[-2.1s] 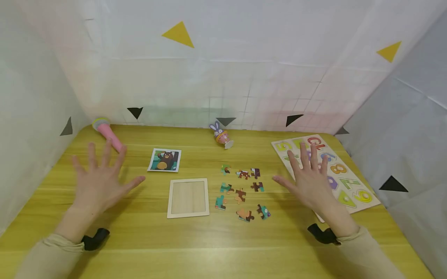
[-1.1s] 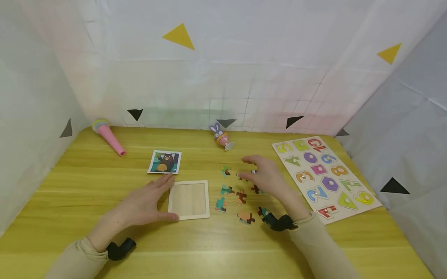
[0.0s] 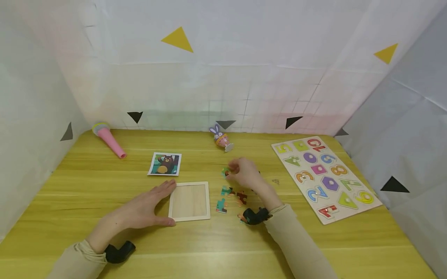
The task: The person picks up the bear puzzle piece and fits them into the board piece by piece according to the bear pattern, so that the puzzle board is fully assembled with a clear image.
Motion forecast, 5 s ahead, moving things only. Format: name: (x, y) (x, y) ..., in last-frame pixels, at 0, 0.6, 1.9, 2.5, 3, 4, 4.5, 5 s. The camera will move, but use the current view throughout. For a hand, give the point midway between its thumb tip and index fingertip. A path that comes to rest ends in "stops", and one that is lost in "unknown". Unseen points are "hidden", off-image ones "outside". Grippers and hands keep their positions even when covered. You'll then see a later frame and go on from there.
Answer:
green corner jigsaw piece: (226, 171) (226, 174) (223, 176) (221, 179) (216, 180) (191, 183) (181, 185) (180, 188)
right hand: (231, 172) (233, 176) (232, 178) (229, 180) (223, 181) (199, 185) (190, 185) (188, 189)

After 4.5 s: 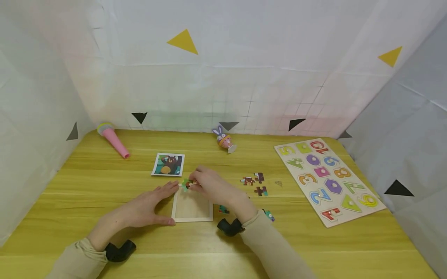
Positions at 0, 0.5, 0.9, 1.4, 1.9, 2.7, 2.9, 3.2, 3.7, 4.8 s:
right hand: (194, 185) (191, 190) (190, 192) (189, 193) (189, 191) (190, 190) (190, 190) (190, 190) (191, 190) (231, 182)

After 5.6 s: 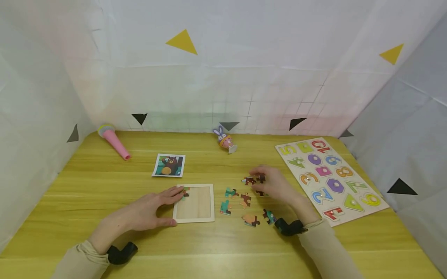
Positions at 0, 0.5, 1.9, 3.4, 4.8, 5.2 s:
brown bear-face jigsaw piece: (249, 181) (248, 181) (248, 182) (247, 181) (224, 186) (209, 186)
right hand: (254, 180) (254, 182) (253, 183) (253, 184) (230, 189) (215, 189)

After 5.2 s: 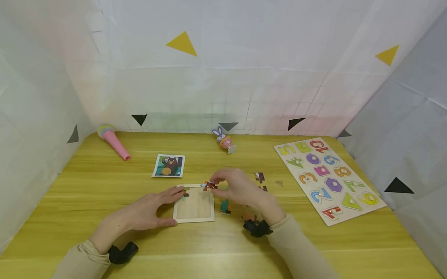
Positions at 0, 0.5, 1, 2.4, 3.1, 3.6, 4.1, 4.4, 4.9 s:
brown bear-face jigsaw piece: (209, 186) (201, 184) (192, 183) (194, 191) stops
right hand: (215, 189) (207, 185) (199, 185) (198, 193) stops

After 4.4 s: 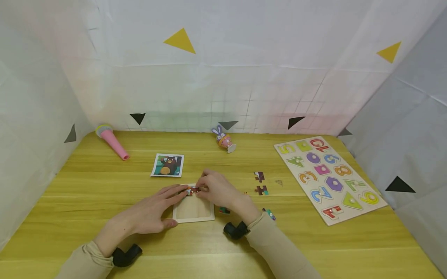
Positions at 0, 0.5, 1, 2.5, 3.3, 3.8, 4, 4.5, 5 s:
right hand: (200, 192) (199, 191) (200, 191) (201, 190) (225, 185) (260, 174) (265, 174) stops

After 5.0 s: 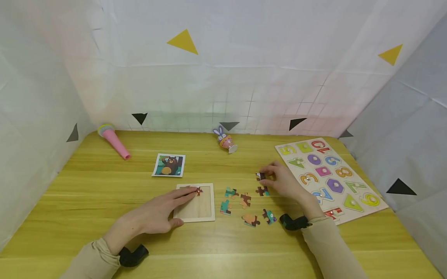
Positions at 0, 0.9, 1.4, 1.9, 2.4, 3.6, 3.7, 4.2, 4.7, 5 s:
dark purple corner jigsaw piece: (261, 176) (262, 174) (262, 174) (253, 174) (243, 176) (206, 189) stops
right hand: (265, 177) (266, 175) (264, 174) (256, 174) (247, 177) (209, 191) stops

